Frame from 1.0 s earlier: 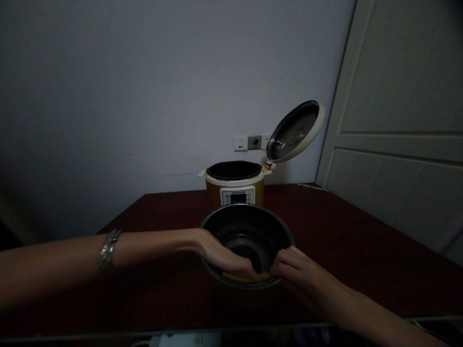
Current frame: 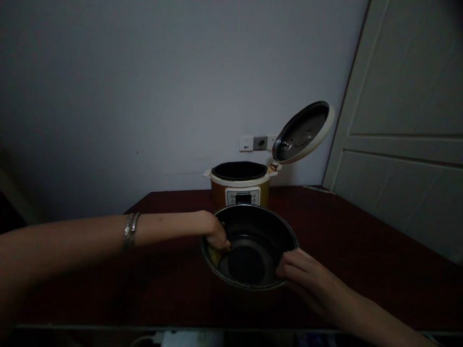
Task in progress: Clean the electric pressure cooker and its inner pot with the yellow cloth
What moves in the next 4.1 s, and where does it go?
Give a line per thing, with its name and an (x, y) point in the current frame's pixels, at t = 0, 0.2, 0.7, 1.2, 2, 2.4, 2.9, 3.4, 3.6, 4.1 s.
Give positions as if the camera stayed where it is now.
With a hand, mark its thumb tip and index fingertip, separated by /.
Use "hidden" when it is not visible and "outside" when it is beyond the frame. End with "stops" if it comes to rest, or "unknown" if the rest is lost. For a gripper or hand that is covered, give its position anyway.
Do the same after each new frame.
yellow and black cloth: (216, 255) (224, 265) (268, 270) (248, 266) (250, 215) (266, 216) (224, 246) (235, 264) (247, 247) (247, 241)
left hand: (228, 252)/(221, 257) (239, 263)/(230, 278) unknown
right hand: (289, 276)/(279, 287) (289, 277)/(280, 286) (286, 279)/(263, 260) (237, 264)/(248, 272) (265, 231)/(261, 233) (281, 241)/(276, 239) (239, 256)/(223, 252) (235, 275)/(230, 280) (249, 248)/(247, 251) (242, 236)/(235, 237)

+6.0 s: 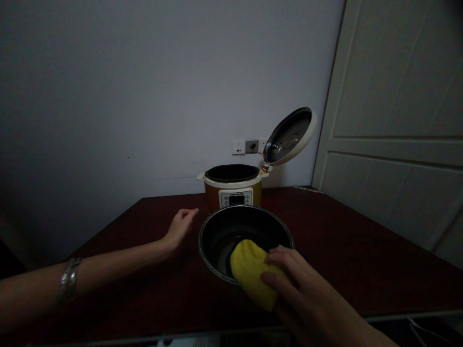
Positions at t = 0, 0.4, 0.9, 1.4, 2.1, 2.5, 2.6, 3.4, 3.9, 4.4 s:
yellow and black cloth: (254, 273) (285, 259) (276, 273) (235, 277) (207, 239) (206, 230) (209, 222) (244, 209) (268, 191) (263, 197)
left hand: (199, 208)/(196, 214) (289, 280)/(289, 260) (290, 295)/(293, 252) (231, 300)/(253, 266) (206, 230)/(222, 228) (200, 238)/(215, 228) (205, 227)/(217, 217) (241, 202)/(241, 203) (257, 175)/(258, 186) (255, 182)/(255, 181)
right hand: (285, 291)/(263, 280) (299, 311)/(273, 300) (287, 237)/(284, 223) (284, 239)/(283, 222) (283, 238)/(282, 222) (284, 237)/(281, 222) (284, 237)/(282, 222) (288, 237)/(289, 219) (272, 198)/(264, 181) (275, 204)/(275, 195)

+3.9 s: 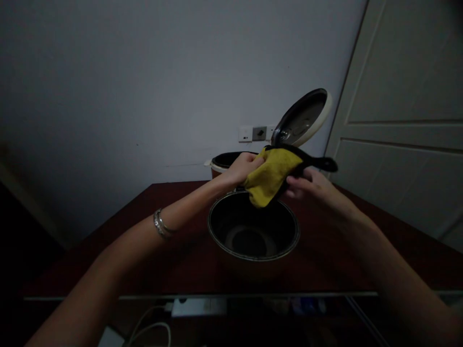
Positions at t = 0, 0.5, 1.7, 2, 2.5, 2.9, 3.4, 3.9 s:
gold inner pot with dark lining: (253, 236) (253, 236) (248, 230) (264, 229) (255, 230) (254, 221) (248, 216) (248, 221)
yellow and black cloth: (276, 174) (270, 181) (337, 185) (318, 173) (257, 189) (251, 228) (239, 212) (232, 191)
left hand: (265, 159)/(265, 171) (263, 165)/(263, 166) (286, 238)/(280, 237) (254, 187)/(249, 204) (229, 192)/(235, 203) (216, 201)/(224, 208) (209, 214)/(220, 213) (214, 218)/(219, 213)
right hand: (280, 179)/(272, 165) (282, 187)/(282, 178) (343, 181)/(337, 173) (322, 169)/(315, 163) (278, 217)/(245, 182) (264, 252)/(223, 235) (244, 237)/(211, 219) (244, 200)/(217, 181)

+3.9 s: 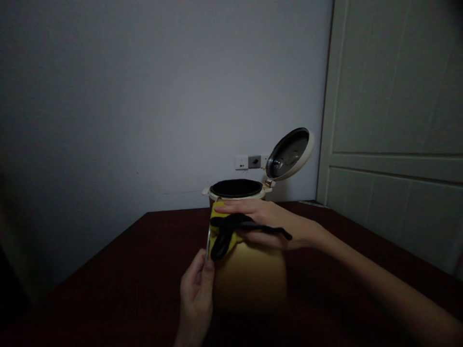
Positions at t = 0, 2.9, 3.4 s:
gold inner pot with dark lining: (248, 260) hidden (237, 246)
yellow and black cloth: (231, 229) (256, 302) (241, 293)
right hand: (243, 238)/(216, 219) (263, 335)/(241, 336) (251, 331)/(217, 308)

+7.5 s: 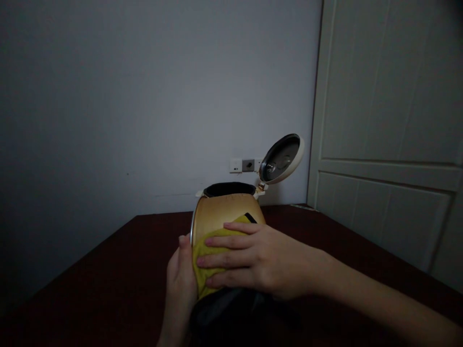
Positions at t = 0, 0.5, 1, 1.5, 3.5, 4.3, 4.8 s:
gold inner pot with dark lining: (233, 249) (243, 276) (231, 274) (238, 267) (234, 268) (210, 256) (224, 258)
yellow and black cloth: (224, 267) (234, 203) (245, 193) (275, 202) (234, 189) (260, 225) (217, 280)
left hand: (191, 231)/(207, 236) (205, 258)/(211, 249) (177, 252)/(182, 245) (182, 246)/(196, 234) (188, 253)/(189, 248) (178, 259)/(184, 243) unknown
right hand: (234, 280)/(211, 282) (238, 209)/(234, 214) (252, 199)/(243, 202) (279, 213)/(270, 217) (240, 190)/(239, 194) (256, 243)/(249, 217) (230, 304)/(203, 304)

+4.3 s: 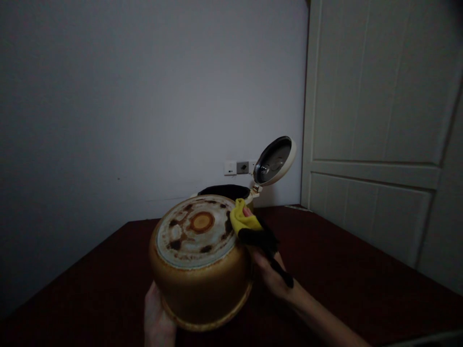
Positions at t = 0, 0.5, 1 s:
gold inner pot with dark lining: (203, 262) (217, 264) (233, 266)
yellow and black cloth: (252, 228) (206, 287) (184, 260)
right hand: (247, 247)/(241, 220) (220, 313)/(190, 315) (195, 290)/(174, 255)

